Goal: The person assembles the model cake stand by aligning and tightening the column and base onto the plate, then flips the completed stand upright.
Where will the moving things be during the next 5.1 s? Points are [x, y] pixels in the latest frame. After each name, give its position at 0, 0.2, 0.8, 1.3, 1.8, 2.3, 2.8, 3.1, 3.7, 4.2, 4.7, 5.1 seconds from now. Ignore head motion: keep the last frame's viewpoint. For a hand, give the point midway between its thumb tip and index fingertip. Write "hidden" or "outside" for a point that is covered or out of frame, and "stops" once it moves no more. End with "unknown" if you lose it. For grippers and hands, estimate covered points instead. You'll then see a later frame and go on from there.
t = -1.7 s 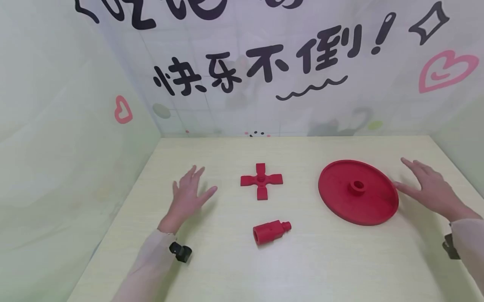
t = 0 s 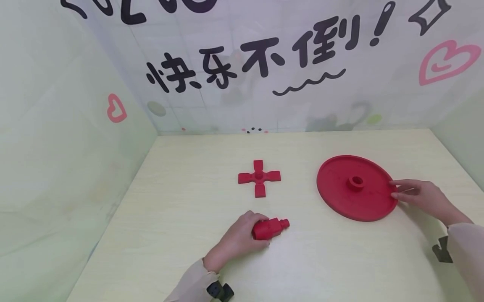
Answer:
red cylindrical column: [270, 228] [270, 228] [275, 226] [288, 219] [299, 205] [314, 194] [330, 181] [338, 177] [346, 176] [347, 175] [349, 173] [350, 173]
left hand: [260, 231] [261, 231] [267, 228] [279, 221] [290, 208] [304, 195] [317, 181] [326, 177] [333, 176] [335, 175] [339, 173] [344, 172]

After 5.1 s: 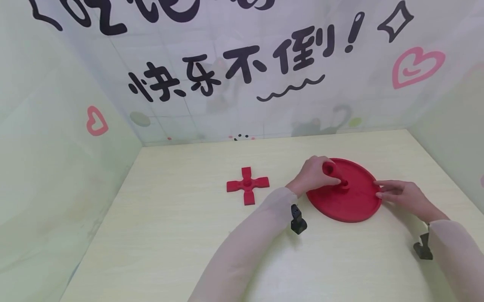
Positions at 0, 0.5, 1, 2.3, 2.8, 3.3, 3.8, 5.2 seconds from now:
red cylindrical column: [334, 174] [343, 171] [348, 169] stops
left hand: [328, 173] [335, 171] [341, 170] [345, 172] [346, 165] stops

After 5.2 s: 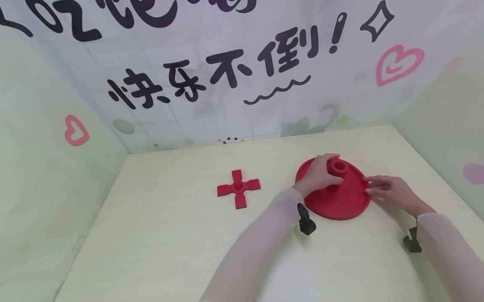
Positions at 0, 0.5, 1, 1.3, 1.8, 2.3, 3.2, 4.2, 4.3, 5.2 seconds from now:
left hand: [332, 167] [330, 167] [328, 168] [331, 168] [331, 166] [331, 167] [330, 168] [329, 168] [329, 169] [281, 174]

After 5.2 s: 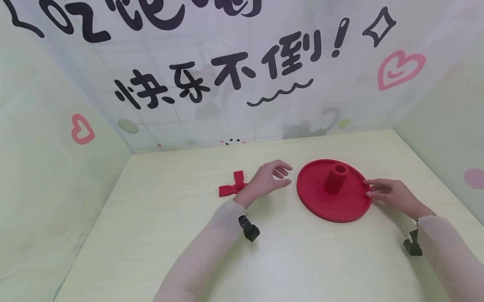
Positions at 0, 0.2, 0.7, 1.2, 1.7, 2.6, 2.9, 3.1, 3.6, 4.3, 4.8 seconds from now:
red cross-shaped base: [240, 187] [240, 187] [240, 187] [240, 187] [240, 189] [242, 189] [241, 188] [242, 188] [247, 184] [266, 181] [284, 177]
left hand: [283, 175] [266, 177] [231, 184] [218, 187] [219, 191] [220, 191] [220, 191] [220, 191] [225, 189] [244, 185] [262, 180]

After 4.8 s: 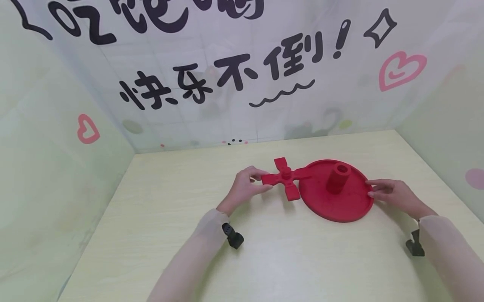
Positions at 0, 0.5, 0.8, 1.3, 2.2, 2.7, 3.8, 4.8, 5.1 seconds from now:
red cross-shaped base: [286, 177] [303, 168] [312, 161] [324, 149] [321, 149] [326, 151] [339, 157] [344, 162] [345, 163]
left hand: [264, 179] [279, 169] [287, 163] [299, 149] [315, 137] [325, 137] [347, 152] [353, 160] [353, 164]

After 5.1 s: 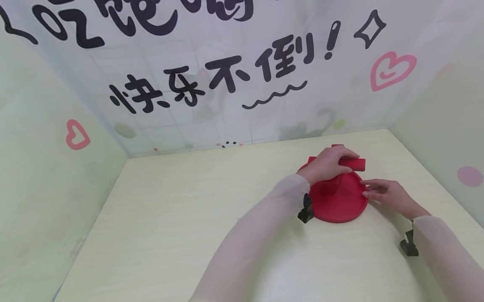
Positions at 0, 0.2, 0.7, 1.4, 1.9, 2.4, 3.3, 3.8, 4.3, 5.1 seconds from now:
left hand: [346, 164] [348, 169] [349, 168] [332, 171] [322, 166] [335, 172] [325, 172] [323, 166] [338, 176] [327, 171]

